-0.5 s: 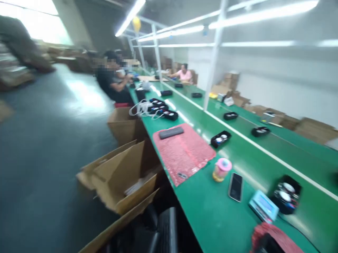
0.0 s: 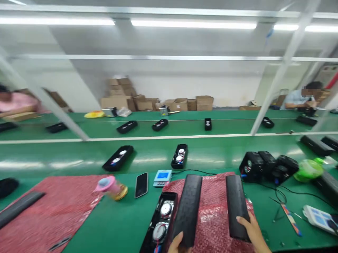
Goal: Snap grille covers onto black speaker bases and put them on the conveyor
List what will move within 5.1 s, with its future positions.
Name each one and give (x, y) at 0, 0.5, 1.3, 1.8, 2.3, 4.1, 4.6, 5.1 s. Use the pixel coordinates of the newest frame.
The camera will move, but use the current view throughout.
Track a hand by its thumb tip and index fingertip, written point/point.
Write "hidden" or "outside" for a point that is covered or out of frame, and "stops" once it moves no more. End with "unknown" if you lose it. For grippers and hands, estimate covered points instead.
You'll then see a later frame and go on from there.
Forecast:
black grille cover: hidden (233, 198) (228, 195) (226, 194) (226, 190) hidden (236, 187) (238, 188)
black grille cover: (237, 207) (256, 210) (262, 205) (261, 207) (265, 205) (257, 195) stops
right hand: (238, 215)/(237, 207) (261, 217)/(261, 209) (264, 209)/(259, 204) (268, 213)/(258, 212) (271, 211)/(260, 209) (268, 198)/(250, 195) (267, 204)/(254, 199) (265, 197)/(246, 200)

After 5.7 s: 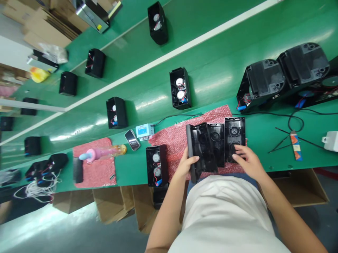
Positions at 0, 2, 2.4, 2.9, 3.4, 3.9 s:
black grille cover: (194, 151) (187, 149) (186, 145) (192, 147) (215, 148) hidden
black grille cover: (217, 145) (220, 146) (229, 137) (231, 131) (231, 138) hidden
black speaker base: (181, 88) (181, 88) (181, 88) (181, 88) (181, 88) (169, 81)
black speaker base: (116, 112) (116, 112) (116, 112) (116, 112) (116, 112) (89, 111)
left hand: (198, 157)/(193, 144) (214, 151)/(208, 142) (202, 144)/(185, 134) (200, 146)/(183, 132) (220, 147)/(208, 133) (121, 106)/(121, 104)
right hand: (234, 154)/(233, 147) (214, 153)/(226, 139) (221, 144)/(237, 130) (225, 140)/(240, 126) (232, 137)/(241, 127) (197, 71)/(197, 76)

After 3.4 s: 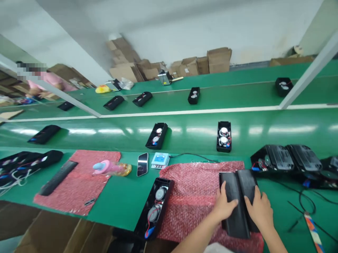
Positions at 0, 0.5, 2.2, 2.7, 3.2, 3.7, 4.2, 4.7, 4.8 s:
black grille cover: (251, 197) hidden hidden hidden (253, 205) stops
black speaker base: (224, 136) (222, 138) (224, 141) (217, 201) (204, 236) (200, 229) (199, 227) (197, 228) (196, 226)
black speaker base: (157, 136) (148, 135) (185, 193) (176, 237) (175, 234) (174, 237) (178, 231) stops
left hand: (236, 204)/(224, 184) (162, 136)/(161, 134) (189, 196)/(191, 202) (178, 205)/(181, 213) (178, 203)/(179, 210) (184, 221)/(183, 215) (180, 230)/(178, 214) (180, 230)/(177, 219) (180, 231)/(175, 221)
right hand: (249, 195)/(257, 188) (226, 131)/(224, 133) (218, 136)/(222, 141) (203, 199)/(215, 195) (189, 237)/(200, 223) (190, 228)/(192, 219) (198, 227)/(206, 209) (198, 228)/(204, 210) (197, 228)/(203, 210)

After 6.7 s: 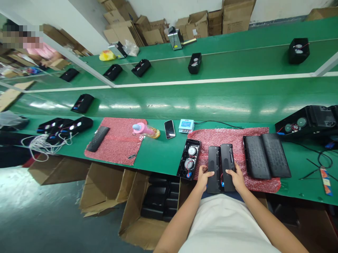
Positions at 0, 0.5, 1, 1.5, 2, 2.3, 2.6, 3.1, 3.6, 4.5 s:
black grille cover: (257, 157) (257, 157) (257, 157) (257, 157) (257, 157) (257, 157) (257, 157) (257, 157) (252, 155) (223, 172)
black speaker base: (228, 167) (228, 168) (228, 168) (229, 168) (233, 166) (235, 167) (237, 166) (232, 165) (231, 164) hidden
black speaker base: (214, 169) (214, 170) (214, 170) (214, 170) (213, 169) (213, 169) (213, 170) (207, 159) (210, 158) (206, 160)
left hand: (213, 173)/(206, 168) (213, 173)/(207, 168) (212, 173)/(207, 168) (213, 173)/(206, 168) (213, 172)/(206, 169) (213, 171)/(209, 172) (214, 171)/(211, 171) (215, 164)/(213, 164) (218, 165)/(219, 164) (218, 172)/(223, 152)
right hand: (227, 169)/(230, 161) (227, 170)/(230, 160) (227, 170)/(230, 160) (224, 171)/(235, 159) (237, 168)/(242, 161) (241, 168)/(242, 162) (242, 167)/(241, 163) (239, 161)/(236, 160) (244, 160)/(257, 153) (251, 185)/(245, 165)

